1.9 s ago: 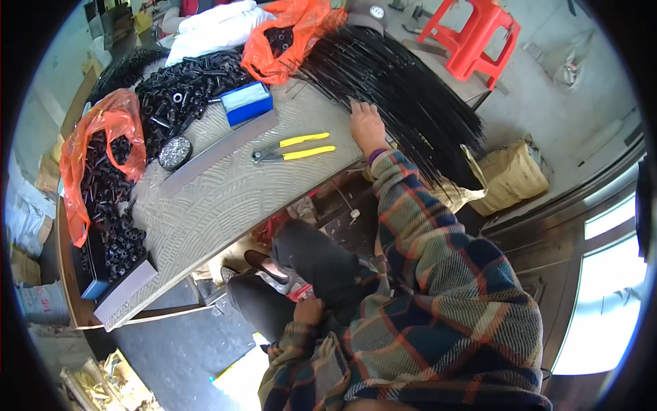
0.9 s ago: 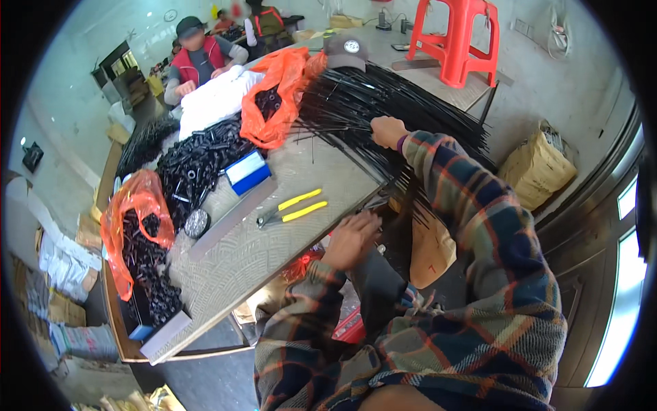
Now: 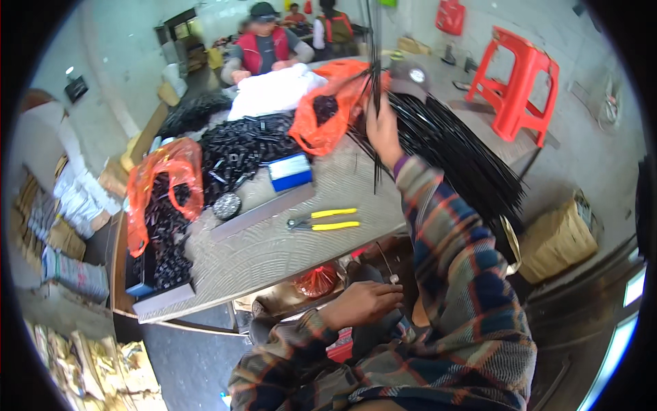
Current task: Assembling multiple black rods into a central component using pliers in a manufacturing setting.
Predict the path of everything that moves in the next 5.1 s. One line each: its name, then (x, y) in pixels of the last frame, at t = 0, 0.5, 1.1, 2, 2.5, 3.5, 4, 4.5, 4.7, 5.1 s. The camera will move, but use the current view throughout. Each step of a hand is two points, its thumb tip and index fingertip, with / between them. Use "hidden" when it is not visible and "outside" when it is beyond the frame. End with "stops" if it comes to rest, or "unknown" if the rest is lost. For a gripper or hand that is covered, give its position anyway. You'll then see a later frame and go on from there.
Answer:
bundle of black rods: (376, 92) (250, 138) (275, 200) (269, 212) (287, 178) (256, 192) (280, 203) (300, 169) (294, 171) (283, 203)
left hand: (391, 309)/(398, 300) (262, 132)/(280, 134) (270, 173)/(281, 165) (244, 156)/(253, 157) (281, 153)/(289, 148) (257, 168)/(263, 148) (276, 177)/(295, 169) (291, 150)/(299, 140) (288, 152)/(298, 138) (273, 178)/(288, 162)
right hand: (369, 103)/(369, 94) (321, 170)/(306, 146) (283, 200)/(283, 203) (399, 64)/(385, 76) (281, 141)/(290, 155) (429, 147)/(431, 145) (403, 142)/(406, 141) (306, 147)/(308, 136) (313, 170)/(315, 161) (292, 193)/(293, 199)

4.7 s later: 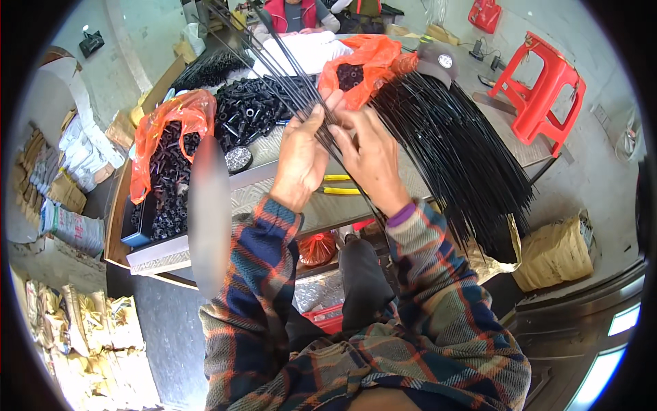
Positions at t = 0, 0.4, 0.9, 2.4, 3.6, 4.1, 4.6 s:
bundle of black rods: (320, 125) (304, 155) (302, 182) (276, 224) (277, 230) stops
left hand: (317, 105)/(328, 94) (300, 127)/(315, 116) (259, 166)/(252, 157) (280, 239)/(284, 212) (268, 232)/(278, 203) stops
right hand: (340, 127)/(343, 118) (316, 147)/(315, 153) (293, 180)/(286, 188) (314, 267)/(316, 263) (288, 151)/(283, 149) (290, 150)/(280, 151) (280, 150)/(277, 148)

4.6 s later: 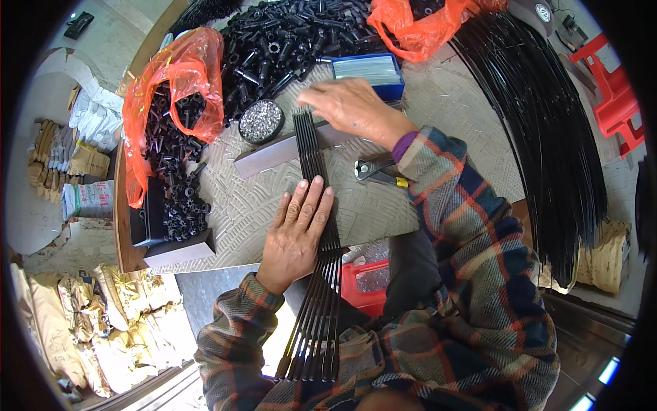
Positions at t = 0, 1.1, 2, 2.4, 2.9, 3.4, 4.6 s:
bundle of black rods: (326, 231) (328, 234) (327, 238) (329, 238) (330, 243) (333, 246) (326, 242)
thin metal wire: (303, 109) (300, 114) (305, 136) (311, 124) (309, 127) (305, 127) (304, 137)
left hand: (316, 229)/(332, 189) (341, 243)/(331, 191) (327, 254)/(332, 218) (340, 254)/(334, 208) (347, 261)/(331, 211) (350, 264)/(331, 208) (350, 275)/(329, 219)
right hand: (326, 106)/(322, 104) (326, 100)/(328, 94) (325, 125)/(325, 125) (335, 111)/(330, 114) (328, 116)/(326, 118) (333, 114)/(327, 118) (321, 125)/(318, 117)

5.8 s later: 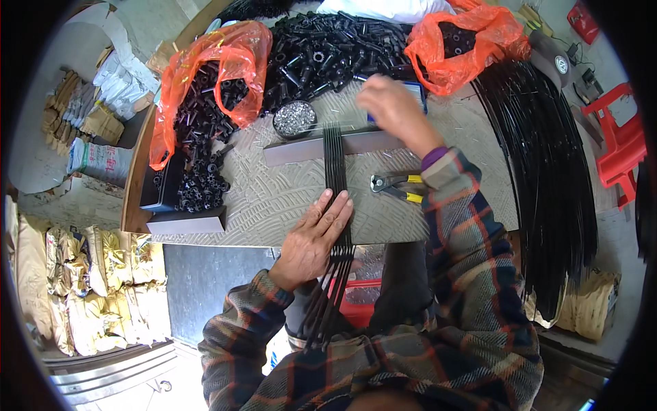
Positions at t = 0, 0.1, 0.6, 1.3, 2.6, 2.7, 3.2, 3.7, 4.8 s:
bundle of black rods: (340, 226) (346, 213) (345, 207) (336, 298) (332, 295) (334, 295) (333, 297) (331, 283) (401, 345)
thin metal wire: (333, 137) (332, 140) (331, 158) (326, 220) (316, 214) (316, 212) (316, 211) (311, 200) hidden
thin metal wire: hidden hidden (414, 83) (355, 255) (357, 260) (364, 268) (360, 278) (348, 273) hidden
left hand: (353, 260)/(349, 206) (355, 244)/(356, 202) (359, 252)/(355, 203) (352, 270)/(372, 239) (351, 270)/(373, 239) (355, 271)/(378, 242) (354, 279)/(374, 255) (359, 288)/(366, 238) (325, 317)/(290, 289)
right hand: (358, 118)/(363, 116) (403, 93)/(405, 92) (420, 99)/(417, 95) (418, 255)/(382, 256) (413, 259)/(390, 264) (400, 264)/(390, 268) (384, 272)/(386, 278) (388, 268)/(386, 275) (511, 404)/(516, 393)

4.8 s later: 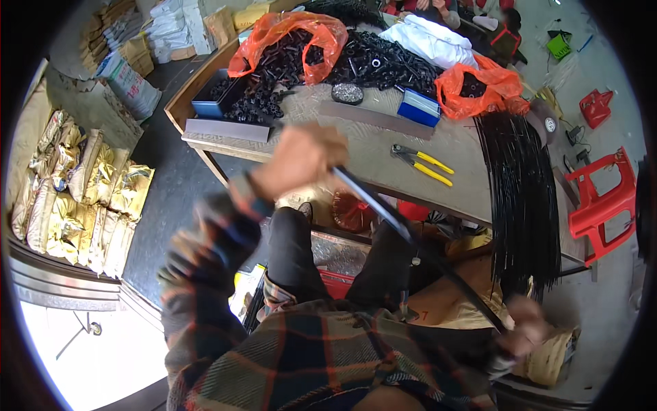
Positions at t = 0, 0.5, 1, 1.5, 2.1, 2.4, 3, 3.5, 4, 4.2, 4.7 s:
bundle of black rods: (406, 231) (343, 210) (344, 238) (349, 266) (339, 251) (340, 251) (346, 261) (357, 257) (361, 265) stops
thin metal wire: hidden hidden hidden (351, 212) (351, 201) (354, 200) (359, 199) (369, 206) (373, 219) stops
thin metal wire: hidden hidden hidden (343, 206) (344, 196) (347, 194) (352, 192) (356, 197) (360, 213) (364, 211) (359, 210)
black plastic hub with narrow stem: hidden hidden hidden hidden (284, 98) (284, 102) (376, 152) (371, 182) (359, 198) (361, 202) (358, 205)
black plastic tubular runner: hidden hidden hidden hidden (375, 67) (383, 93) (398, 164) (398, 174) (383, 178) (384, 182) (383, 186)
left hand: (348, 198)/(329, 167) (346, 246)/(347, 237) (348, 228)/(353, 230) (358, 218)/(366, 226) (355, 204)/(361, 213) (354, 207)/(360, 216) (348, 196)/(358, 203) (352, 202)/(361, 209) (359, 223)/(355, 210) stops
right hand: (496, 348)/(500, 333) (338, 291)/(333, 287) (342, 274)/(338, 268) (388, 115)/(376, 109) (372, 72)/(370, 66) (291, 102)/(289, 97) (377, 159)/(381, 154) (379, 179)/(375, 174) (361, 184)/(354, 183) (363, 188)/(355, 183) (362, 195)/(354, 191)

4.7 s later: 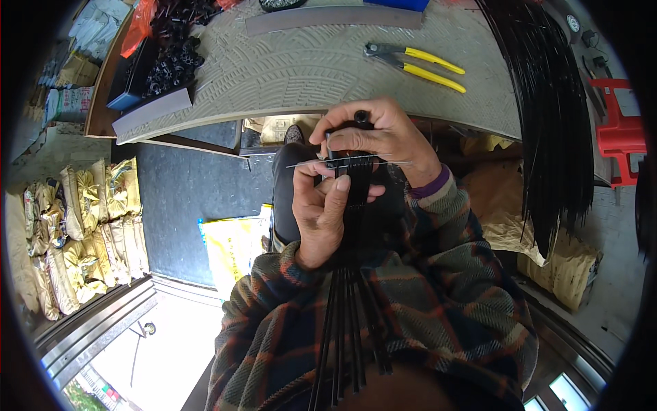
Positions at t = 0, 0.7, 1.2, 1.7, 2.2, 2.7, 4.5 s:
bundle of black rods: (351, 241) (342, 230) (343, 232) (338, 235) (339, 235) (339, 247) (342, 259)
thin metal wire: (361, 164) (340, 155) (338, 158) (336, 165) (338, 165) (333, 164) (328, 177)
black plastic hub with narrow stem: (332, 152) (312, 147) (314, 150) (311, 152) (312, 156) (297, 160) (284, 169)
black plastic tubular runner: (362, 119) (404, 144) (396, 163) (387, 168) (377, 174) (367, 180) (349, 198)
left hand: (343, 177)/(329, 166) (323, 170)/(311, 149) (323, 171)/(311, 152) (321, 176)/(308, 154) (322, 179)/(305, 158) (307, 179)/(296, 162) (292, 192)/(285, 179)
right hand: (329, 143)/(317, 137) (369, 139)/(358, 132) (369, 149)/(355, 135) (344, 170)/(342, 149) (341, 175)/(344, 157) (324, 187)/(325, 181) (310, 197)/(311, 180)

